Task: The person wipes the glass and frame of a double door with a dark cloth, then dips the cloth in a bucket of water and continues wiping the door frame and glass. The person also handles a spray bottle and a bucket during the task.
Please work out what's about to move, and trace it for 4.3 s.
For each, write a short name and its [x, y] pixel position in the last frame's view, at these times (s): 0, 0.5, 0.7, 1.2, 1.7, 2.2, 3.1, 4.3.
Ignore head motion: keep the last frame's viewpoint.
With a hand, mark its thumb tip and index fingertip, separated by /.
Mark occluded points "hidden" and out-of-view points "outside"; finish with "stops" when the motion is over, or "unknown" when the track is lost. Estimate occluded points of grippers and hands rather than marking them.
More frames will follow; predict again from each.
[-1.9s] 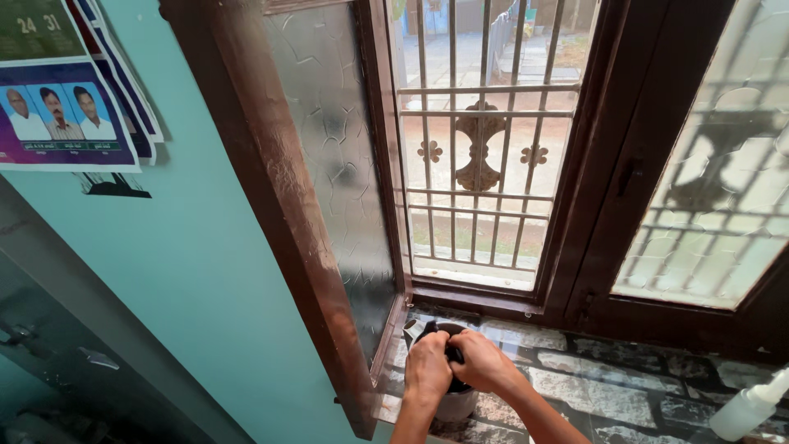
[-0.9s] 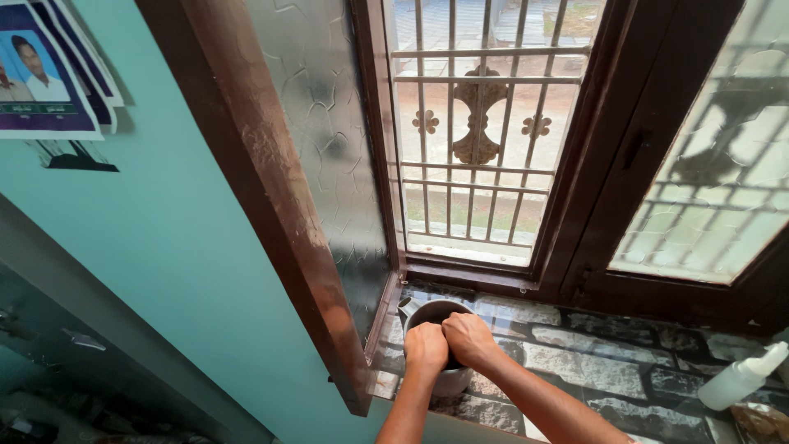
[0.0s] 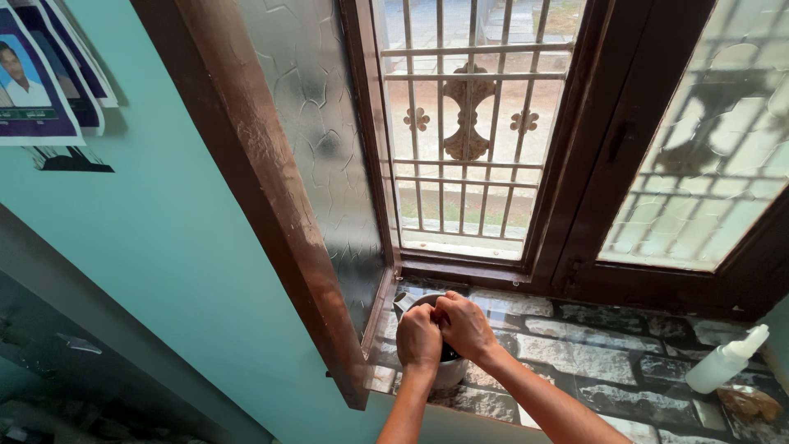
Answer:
grey plastic bucket with spout: [441, 358] [441, 358] [441, 358] [442, 340] [490, 317] [623, 319] [689, 332] [723, 346]
dark cloth: [446, 349] [446, 349] [446, 349] [442, 338] [485, 319] [603, 324] [649, 339] [651, 339]
left hand: [431, 313]/[434, 317] [432, 311]/[434, 309] [421, 312]/[419, 300] [402, 324]/[406, 316] [434, 301]/[456, 295] [551, 285]/[579, 294] [614, 291]/[626, 304] [619, 286]/[619, 282]
right hand: [439, 314]/[442, 316] [435, 316]/[438, 312] [445, 307]/[446, 301] [465, 307]/[456, 303] [518, 292]/[499, 281] [651, 315]/[634, 301] [701, 348]/[697, 346] [689, 350]/[712, 340]

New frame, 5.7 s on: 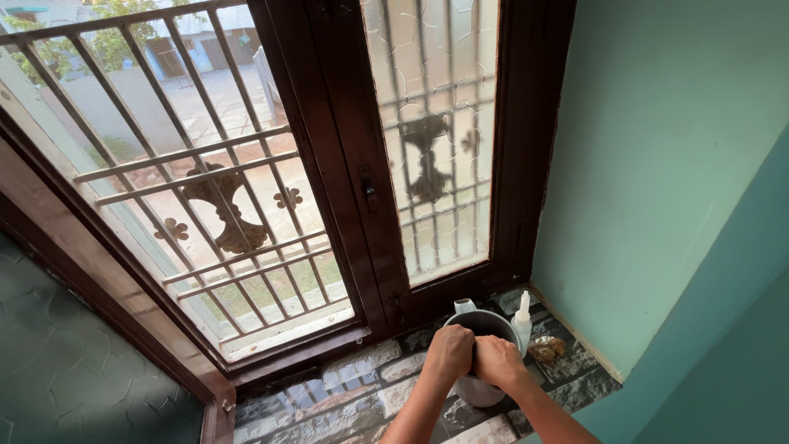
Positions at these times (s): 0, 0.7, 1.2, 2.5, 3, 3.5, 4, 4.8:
wooden door panel with frosted glass: [76, 352] [76, 352] [76, 352] [76, 352] [76, 352] [76, 352] outside [125, 297]
left hand: [459, 353]/[462, 354] [472, 318]/[478, 312] [475, 320]/[478, 314] [473, 329]/[474, 328] [450, 334]/[452, 326] [320, 410]/[312, 391] outside outside
right hand: [475, 358]/[476, 355] [486, 317]/[479, 313] [482, 317]/[481, 313] [477, 327]/[476, 324] [458, 329]/[454, 319] [328, 402]/[317, 381] outside outside

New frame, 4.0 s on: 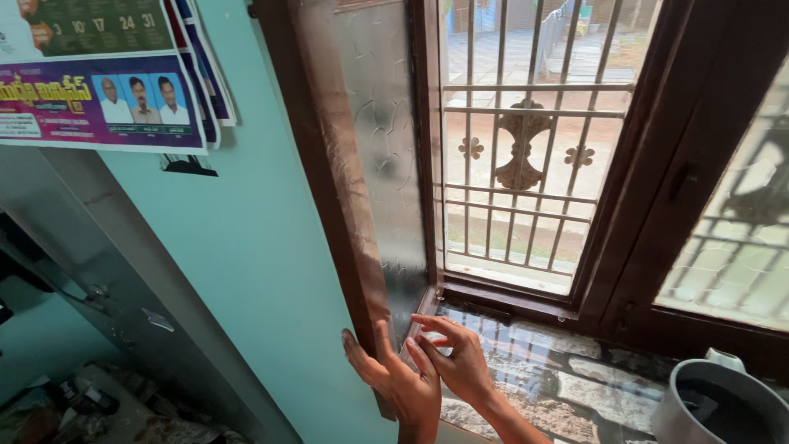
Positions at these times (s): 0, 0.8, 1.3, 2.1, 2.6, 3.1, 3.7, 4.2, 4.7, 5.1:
wooden door panel with frosted glass: [372, 173] [452, 172] [502, 169] [521, 144] [527, 140] [525, 137] [524, 136] [522, 140] [527, 176] [527, 176]
left hand: [412, 341]/[381, 323] [482, 374]/[451, 346] [556, 355]/[563, 317] [592, 293]/[601, 256] [592, 282]/[601, 244] [583, 278]/[597, 243] [577, 306]/[570, 307] [570, 304]/[562, 304] [572, 308]/[560, 305] [571, 311]/[562, 318]
right hand: [416, 338]/[410, 316] [479, 347]/[471, 336] [574, 329]/[571, 307] [603, 289]/[607, 264] [603, 278]/[604, 254] [601, 275]/[595, 255] [601, 278]/[589, 251] [595, 279]/[587, 254] [586, 312]/[582, 314] [574, 313]/[573, 320]

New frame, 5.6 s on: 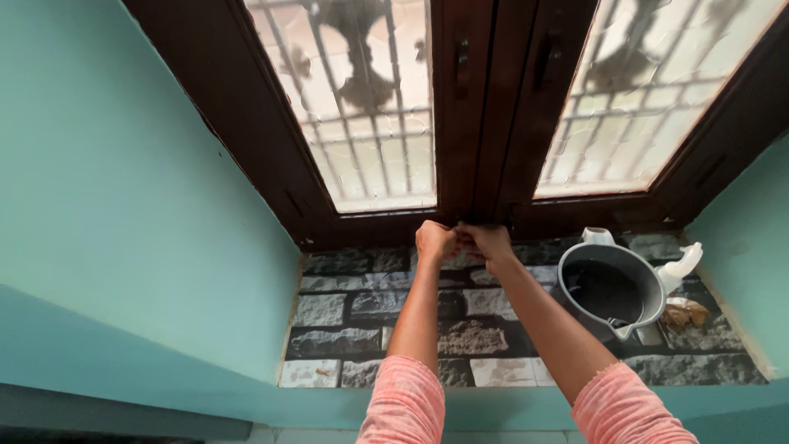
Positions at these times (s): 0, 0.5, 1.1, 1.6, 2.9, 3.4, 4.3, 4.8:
left hand: [455, 229]/[457, 236] [457, 228]/[454, 231] [458, 225]/[450, 228] [461, 237]/[455, 233] [580, 269]/[585, 260] [602, 250]/[604, 235] [600, 264]/[598, 249] [580, 257]/[577, 251]
right hand: [462, 225]/[462, 233] [460, 224]/[461, 233] [462, 222]/[465, 233] [463, 232]/[466, 230] [598, 276]/[600, 260] [601, 254]/[605, 248] [603, 258]/[601, 249] [612, 262]/[607, 247]

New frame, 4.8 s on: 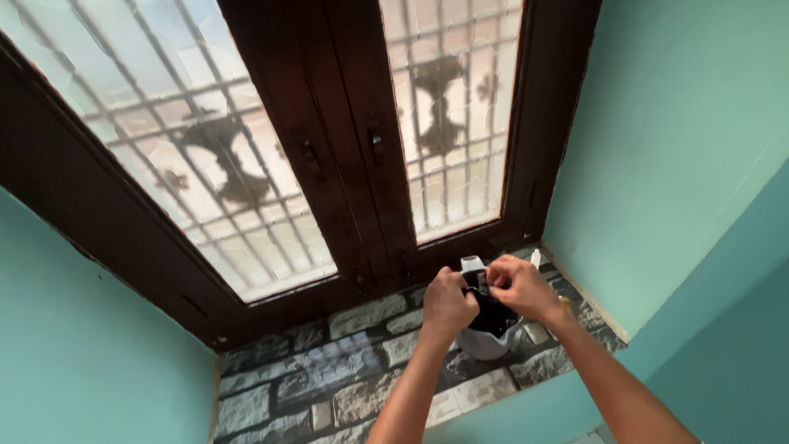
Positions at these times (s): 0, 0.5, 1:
dark cloth: [489, 308] [492, 309] [483, 293]
left hand: [467, 293]/[464, 288] [482, 284]/[479, 279] [464, 253]/[465, 250]

